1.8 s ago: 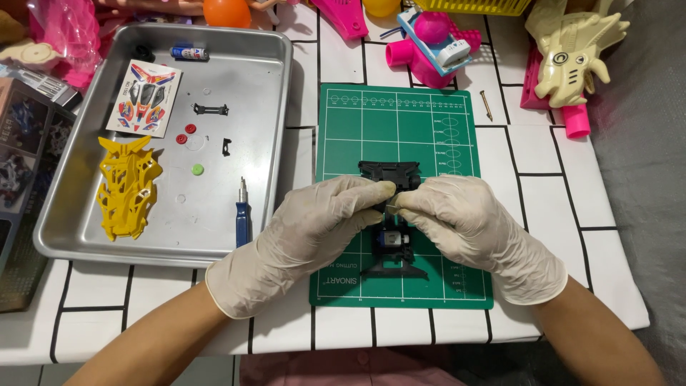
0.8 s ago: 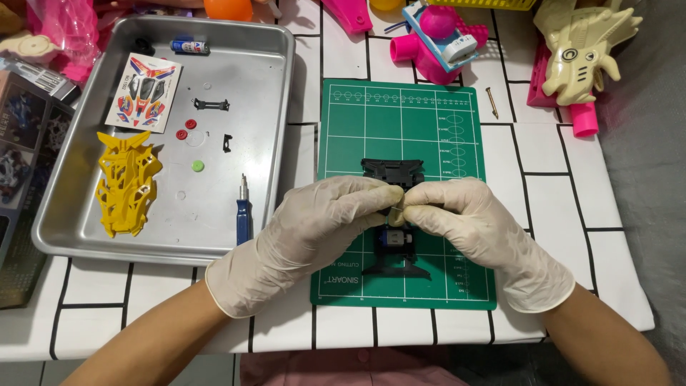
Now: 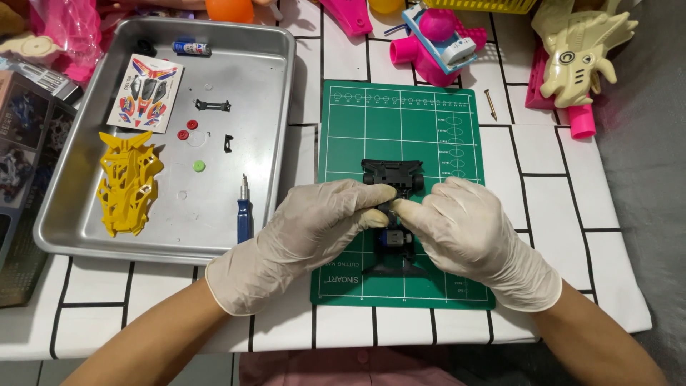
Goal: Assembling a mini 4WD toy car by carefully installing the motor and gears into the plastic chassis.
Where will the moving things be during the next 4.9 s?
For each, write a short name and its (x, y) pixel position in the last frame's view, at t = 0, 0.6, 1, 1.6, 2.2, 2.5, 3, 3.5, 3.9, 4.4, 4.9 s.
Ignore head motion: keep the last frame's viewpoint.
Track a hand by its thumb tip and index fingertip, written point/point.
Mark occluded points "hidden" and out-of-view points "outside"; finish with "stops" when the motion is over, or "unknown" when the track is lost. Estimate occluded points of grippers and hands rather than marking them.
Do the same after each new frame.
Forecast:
left hand: (381, 224)/(390, 190) (387, 218)/(396, 193) (383, 218)/(392, 182) (385, 217)/(389, 193) (386, 222)/(385, 199) (385, 218)/(387, 195) (391, 219)/(397, 196) (393, 220)/(397, 200) (391, 227)/(388, 204) (388, 215)/(393, 183) (388, 212)/(396, 186)
right hand: (410, 208)/(398, 201) (406, 213)/(401, 205) (414, 210)/(408, 198) (407, 216)/(400, 205) (407, 212)/(393, 210) (407, 211)/(386, 204) (404, 207)/(392, 211) (404, 210)/(394, 216) (402, 214)/(388, 210) (406, 204)/(394, 199) (402, 208)/(389, 207)

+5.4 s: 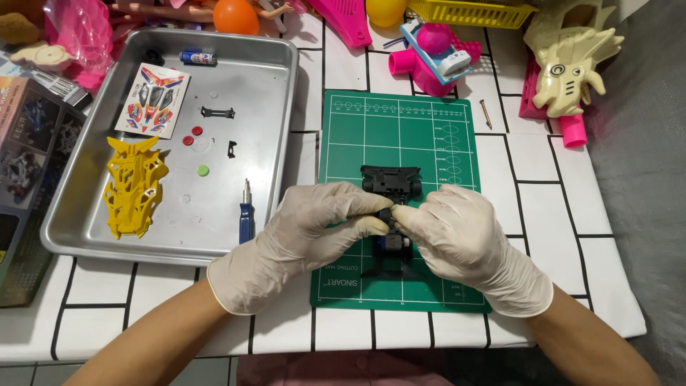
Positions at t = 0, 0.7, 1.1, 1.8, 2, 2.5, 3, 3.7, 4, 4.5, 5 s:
black wheel hub with axle: (386, 216) (387, 212) (386, 219) (388, 217) (381, 210) (386, 207) (386, 209) (385, 210) (387, 210) (390, 210) (399, 210)
left hand: (386, 226)/(386, 204) (388, 220)/(393, 196) (388, 222)/(396, 203) (386, 215)/(389, 204) (377, 196)/(386, 188) (380, 201)/(390, 188) (382, 204)/(391, 193) (375, 207)/(390, 198) (378, 207)/(390, 193) (386, 214)/(390, 191) (377, 208)/(383, 176)

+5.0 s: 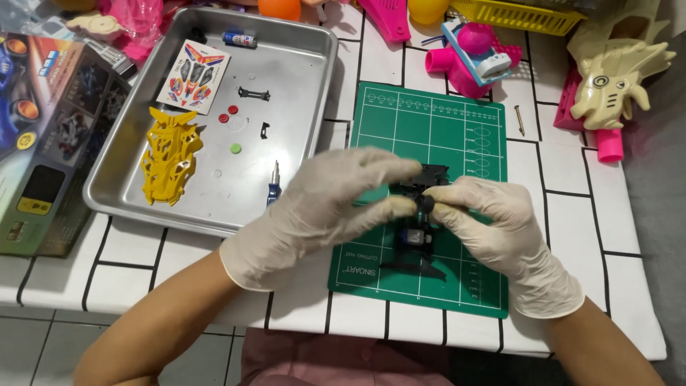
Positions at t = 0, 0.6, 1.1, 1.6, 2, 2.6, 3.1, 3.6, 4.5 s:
black wheel hub with axle: (426, 204) (454, 176) (456, 172) (450, 178) (444, 185) (441, 192) (430, 207) (425, 209) (421, 216)
black rubber tire: hidden (171, 106) hidden hidden hidden (287, 104) (417, 204) (417, 210) (416, 215)
colorful sticker sheet: (193, 77) (236, 83) (249, 81) stops
yellow car body shell: (170, 157) (161, 160) (189, 150) (188, 150) (190, 147) (182, 152) stops
left hand: (406, 198)/(416, 166) (298, 122)/(259, 113) (174, 99)/(179, 89) (171, 112)/(184, 92) (188, 101)/(185, 99) (296, 112)/(306, 99) (414, 219)/(422, 184) (412, 233)/(420, 191) (414, 227)/(426, 195)
right hand: (431, 203)/(424, 198) (461, 182)/(460, 173) (460, 178)/(461, 171) (454, 186)/(454, 174) (452, 189)/(452, 177) (447, 196)/(446, 186) (435, 212)/(437, 195) (426, 213)/(425, 203) (424, 210)/(421, 212)

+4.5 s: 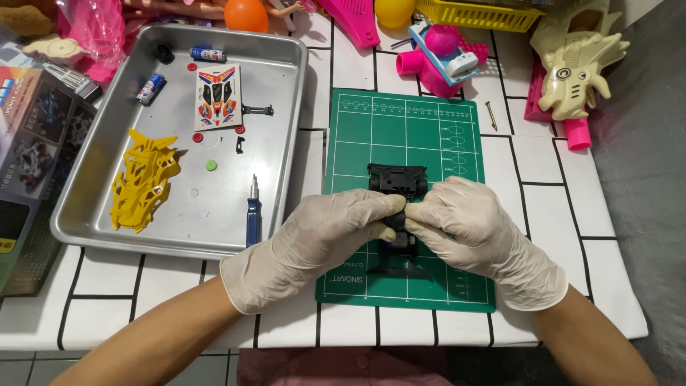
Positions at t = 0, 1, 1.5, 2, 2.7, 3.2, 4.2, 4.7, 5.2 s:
left hand: (395, 231)/(404, 198) (388, 237)/(402, 201) (394, 230)/(393, 189) (397, 227)/(400, 198) (389, 226)/(393, 193) (388, 232)/(392, 200) (389, 230)/(392, 199) (394, 236)/(399, 203) (395, 237)/(397, 211)

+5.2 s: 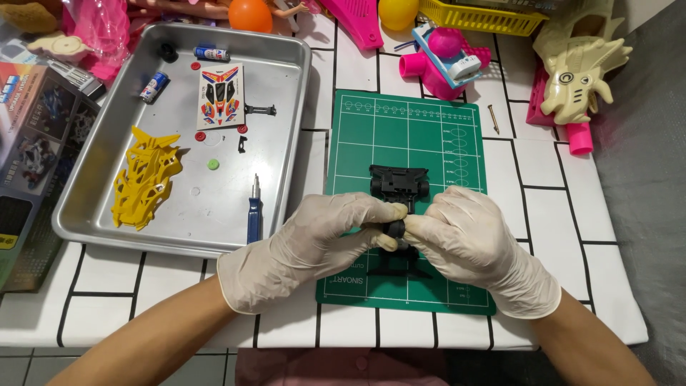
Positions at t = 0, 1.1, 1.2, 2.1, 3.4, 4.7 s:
black wheel hub with axle: (397, 228) (398, 218) (398, 213) (397, 223) (398, 222) (401, 214)
black rubber tire: (396, 228) (397, 218) (397, 213) (396, 223) (397, 222) (400, 214)
left hand: (397, 238)/(400, 212) (402, 236)/(398, 190) (393, 224)/(395, 191) (396, 233)/(395, 208) (392, 229)/(394, 207) (397, 225)/(398, 196)
right hand: (405, 226)/(396, 222) (410, 214)/(402, 209) (406, 214)/(403, 212) (402, 222)/(398, 222) (402, 221)/(397, 222) (410, 215)/(400, 211)

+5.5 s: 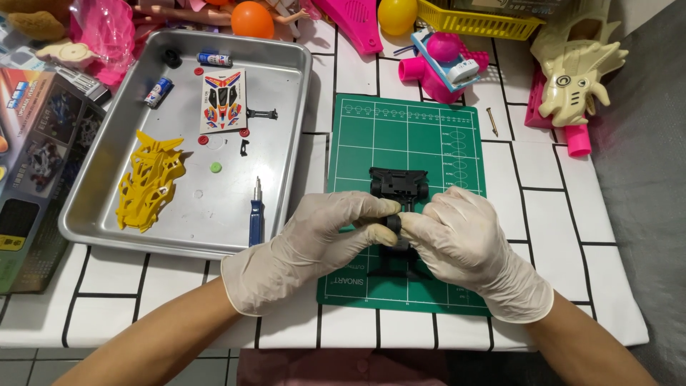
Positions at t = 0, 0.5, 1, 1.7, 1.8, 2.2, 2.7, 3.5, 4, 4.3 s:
left hand: (396, 235)/(395, 206) (397, 242)/(395, 214) (394, 234)/(396, 210) (395, 233)/(394, 202) (396, 227)/(398, 196) (395, 237)/(391, 219) (400, 243)/(395, 229) (400, 230)/(402, 214) (397, 229)/(396, 204) (395, 244)/(392, 220)
right hand: (406, 218)/(401, 220) (406, 223)/(400, 225) (407, 224)/(398, 225) (404, 219)/(398, 222) (408, 215)/(405, 218) (404, 224)/(396, 225) (408, 223)/(408, 233) (405, 216)/(408, 226) (406, 217)/(399, 215) (402, 225)/(405, 234)

